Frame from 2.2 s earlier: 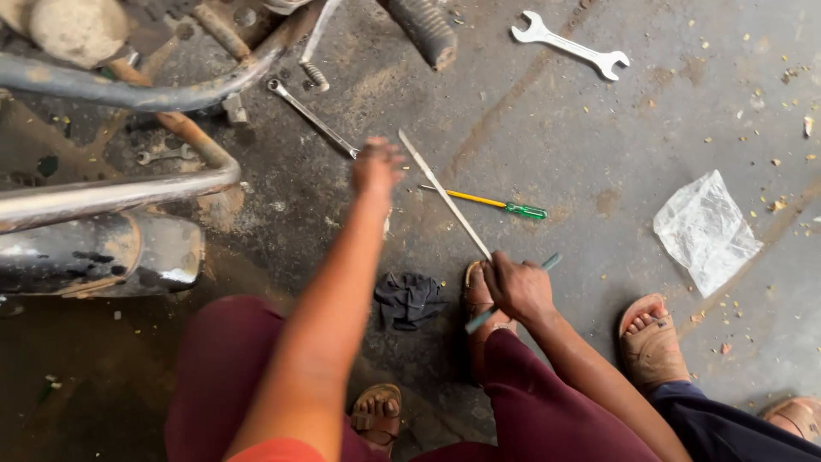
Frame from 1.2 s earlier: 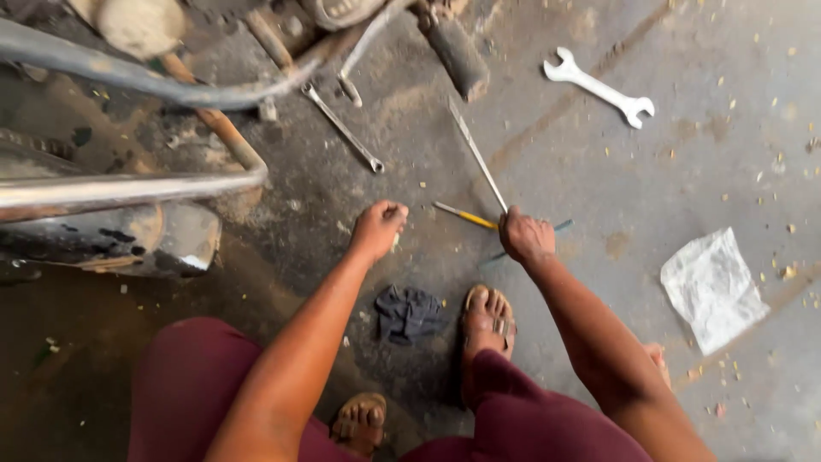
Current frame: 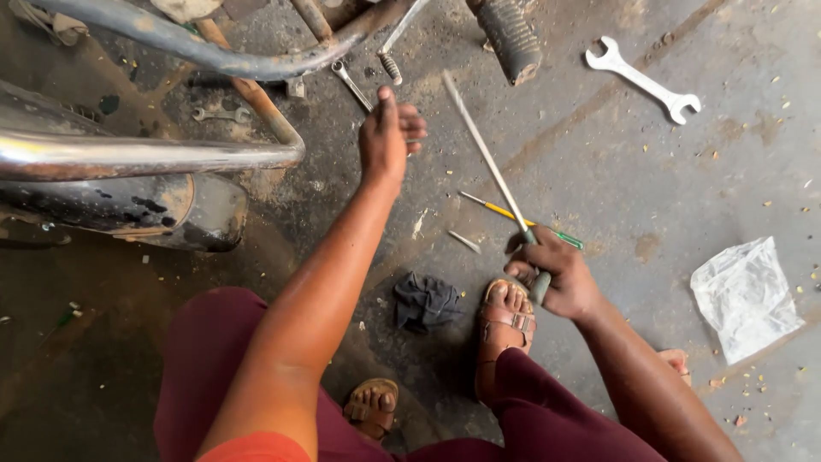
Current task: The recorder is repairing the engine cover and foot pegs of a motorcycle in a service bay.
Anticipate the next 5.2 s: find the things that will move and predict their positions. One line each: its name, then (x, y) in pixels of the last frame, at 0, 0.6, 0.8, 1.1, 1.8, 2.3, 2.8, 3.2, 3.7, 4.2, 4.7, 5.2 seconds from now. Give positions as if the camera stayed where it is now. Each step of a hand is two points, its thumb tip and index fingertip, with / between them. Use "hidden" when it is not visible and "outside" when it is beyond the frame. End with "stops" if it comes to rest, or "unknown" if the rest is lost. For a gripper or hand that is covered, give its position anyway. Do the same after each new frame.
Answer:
T-handle socket wrench: (503, 187) (458, 135) (456, 129) (473, 123) (478, 133) (497, 128) (495, 135) (500, 141) (498, 143) (491, 145) (492, 146) (466, 177)
yellow screwdriver with green handle: (526, 223) (526, 223) (526, 223) (526, 223) (526, 223) (526, 223) (526, 223) (526, 223) (526, 223) (526, 223) (526, 223) (505, 223)
left hand: (386, 96)/(416, 109) (442, 115)/(422, 76) (440, 108)/(421, 71) (495, 143)/(509, 145) (523, 131)/(519, 134) (535, 125)/(532, 125) (530, 134)/(525, 129) (530, 132)/(517, 119) (524, 133)/(509, 115) (517, 136)/(500, 112) (522, 141)/(484, 116) (482, 175)/(481, 175)
right hand: (511, 269)/(509, 252) (486, 203)/(486, 159) (480, 192)/(478, 146) (500, 172)/(496, 155) (539, 238)/(536, 233) (574, 231)/(555, 238) (562, 237)/(548, 252) (564, 229)/(553, 246) (542, 235)/(573, 197) (562, 206)/(581, 198) (518, 195)/(533, 164) (529, 251)/(527, 211)

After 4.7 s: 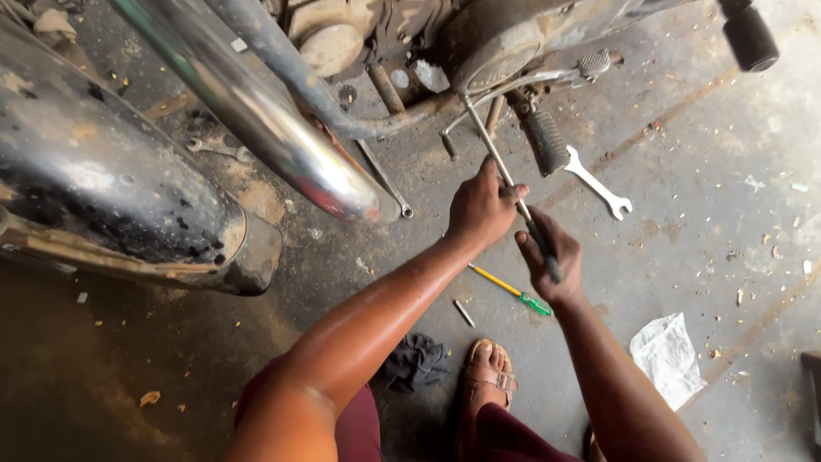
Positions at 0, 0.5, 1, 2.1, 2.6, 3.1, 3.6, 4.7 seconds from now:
T-handle socket wrench: (511, 187) (476, 211) (430, 294) (430, 294) (430, 294) (430, 294) (411, 294) (491, 274)
yellow screwdriver with green handle: (505, 286) (502, 256) (561, 227) (677, 106) (704, 90) (694, 96) (508, 332) (591, 286)
black rag: (416, 363) (416, 363) (416, 363) (416, 363) (416, 363) (416, 363) (416, 363) (456, 351)
left hand: (526, 186)/(492, 159) (484, 211)/(481, 210) (478, 247)/(470, 253) (644, 143)/(658, 124) (651, 133)/(661, 131) (629, 144)/(615, 156) (409, 299)/(390, 296) (422, 238)/(414, 229)
right hand: (520, 233)/(533, 207) (517, 284)/(516, 247) (560, 271)/(572, 254) (657, 168)/(655, 150) (686, 148)/(663, 131) (665, 139)/(636, 144) (505, 341)/(512, 332) (465, 350)/(466, 331)

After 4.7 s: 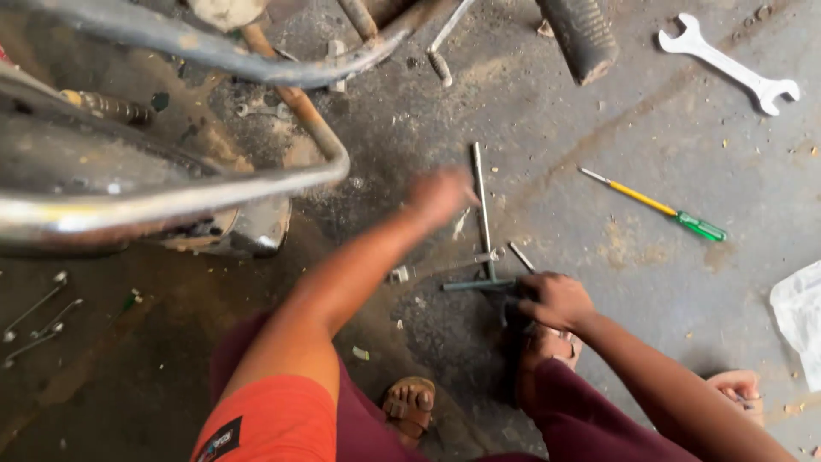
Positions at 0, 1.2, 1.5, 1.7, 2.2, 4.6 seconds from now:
black rag: (516, 312) (541, 257) (470, 252) (465, 257) (474, 238) (466, 183)
left hand: (462, 197)/(454, 188) (474, 212)/(538, 224) (442, 215)/(489, 211) (439, 216)/(489, 220) (455, 231)/(477, 224) (428, 217)/(426, 191)
right hand: (520, 310)/(522, 290) (537, 229)/(536, 206) (493, 245)/(488, 209) (477, 262)/(464, 240) (499, 252)/(483, 222) outside

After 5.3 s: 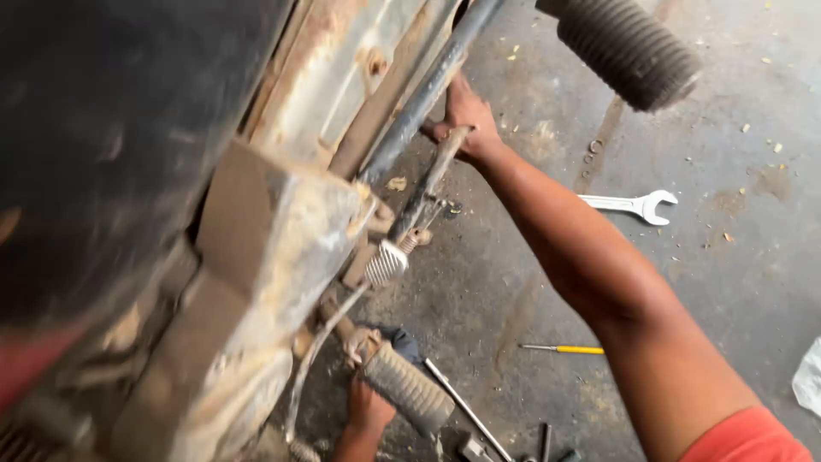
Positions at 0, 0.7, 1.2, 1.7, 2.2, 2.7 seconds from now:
black rag: (403, 346) (433, 416) (377, 393) (366, 395) (361, 372) (365, 370)
left hand: (391, 355)/(388, 334) (402, 417)/(389, 408) (383, 393)/(348, 369) (375, 401)/(347, 372) (360, 390)/(338, 364) (370, 379)/(346, 354)
right hand: (417, 110)/(448, 42) (400, 102)/(444, 33) (404, 104)/(438, 44) (404, 116)/(428, 46) (436, 97)/(469, 43) (381, 95)/(438, 32)

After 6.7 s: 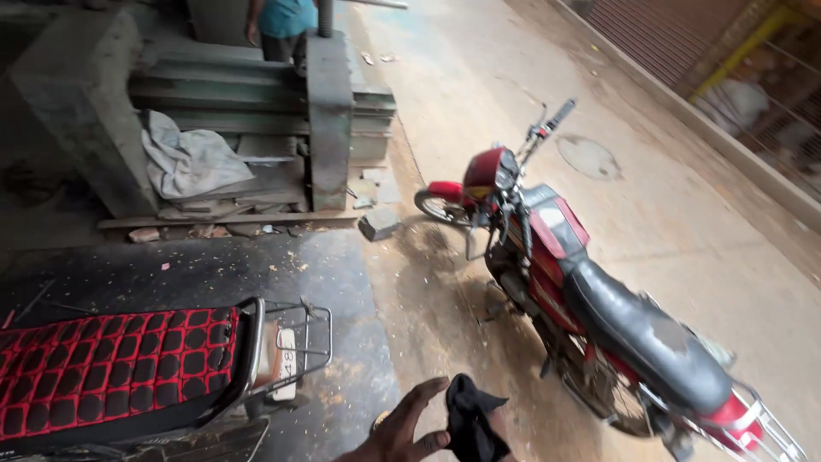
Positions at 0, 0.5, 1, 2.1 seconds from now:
black rag: hidden (465, 218) (288, 218) hidden
left hand: (448, 437)/(445, 382) (447, 214)/(437, 218) (272, 227)/(253, 240) (254, 253)/(264, 260)

